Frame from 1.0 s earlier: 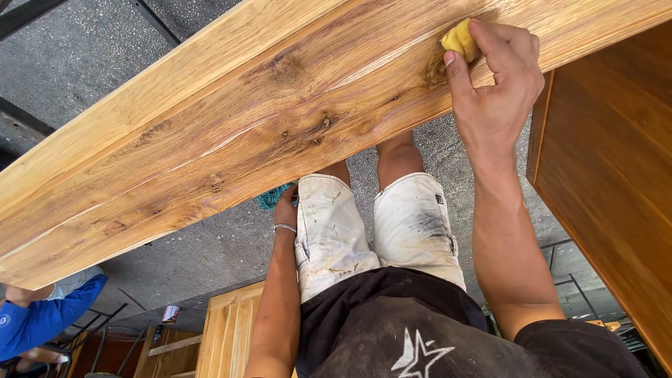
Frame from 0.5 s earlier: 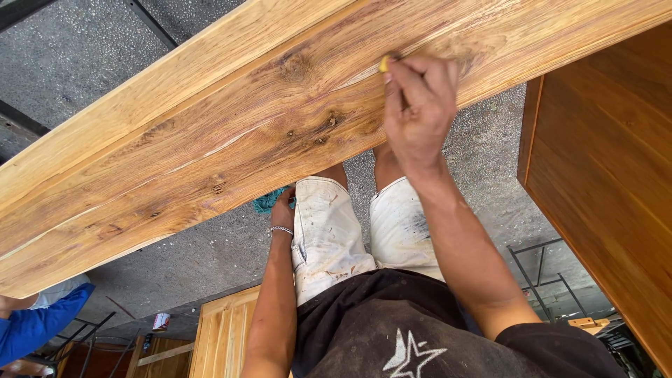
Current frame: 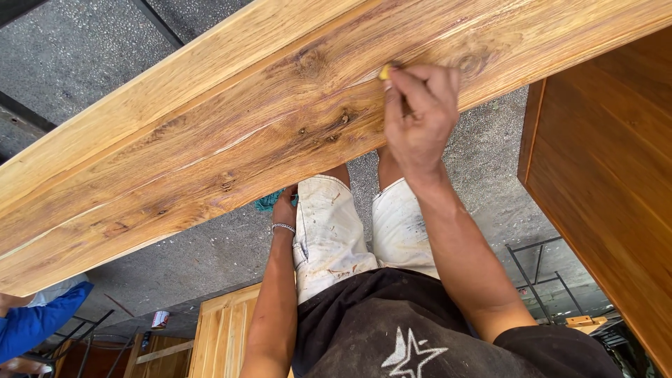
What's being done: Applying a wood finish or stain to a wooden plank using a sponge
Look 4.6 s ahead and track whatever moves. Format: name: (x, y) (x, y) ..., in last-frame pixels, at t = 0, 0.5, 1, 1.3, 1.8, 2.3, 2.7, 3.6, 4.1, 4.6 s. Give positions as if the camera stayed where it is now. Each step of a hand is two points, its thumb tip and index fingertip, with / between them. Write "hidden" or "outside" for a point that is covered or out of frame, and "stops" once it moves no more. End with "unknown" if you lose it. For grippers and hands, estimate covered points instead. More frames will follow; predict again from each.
small stained yellow sponge: (388, 71) (380, 84) (419, 63) (494, 25) (422, 65) (371, 88) (352, 95) (400, 73) (434, 46) (445, 44)
right hand: (389, 77)/(389, 69) (388, 86)/(382, 82) (428, 62)/(423, 58) (492, 34)/(486, 25) (428, 68)/(423, 61) (382, 92)/(374, 92) (361, 100)/(354, 97) (410, 75)/(405, 69) (445, 46)/(439, 42) (454, 49)/(451, 43)

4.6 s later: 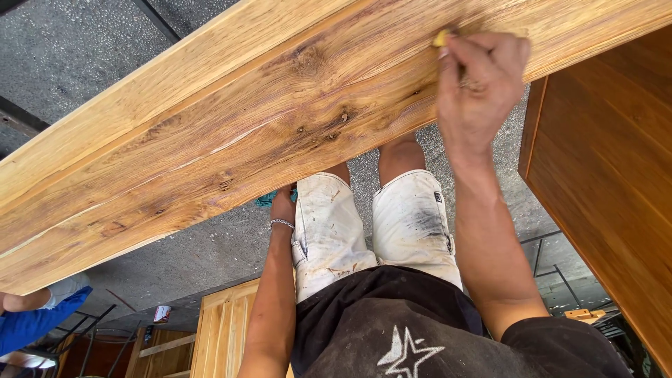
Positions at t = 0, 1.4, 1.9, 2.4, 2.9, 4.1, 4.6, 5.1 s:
small stained yellow sponge: (443, 38) (307, 159) (418, 159) (455, 164) (474, 120) hidden hidden hidden
left hand: (301, 195)/(296, 184) (307, 190)/(302, 181) (320, 166)/(317, 155) (367, 181)/(352, 172) (366, 184)/(356, 174) (363, 194)/(354, 183) (363, 192)/(353, 182) (367, 189)/(357, 179)
right hand: (452, 43)/(449, 38) (319, 165)/(313, 154) (432, 165)/(417, 143) (463, 173)/(456, 148) (476, 124)/(482, 120) unknown

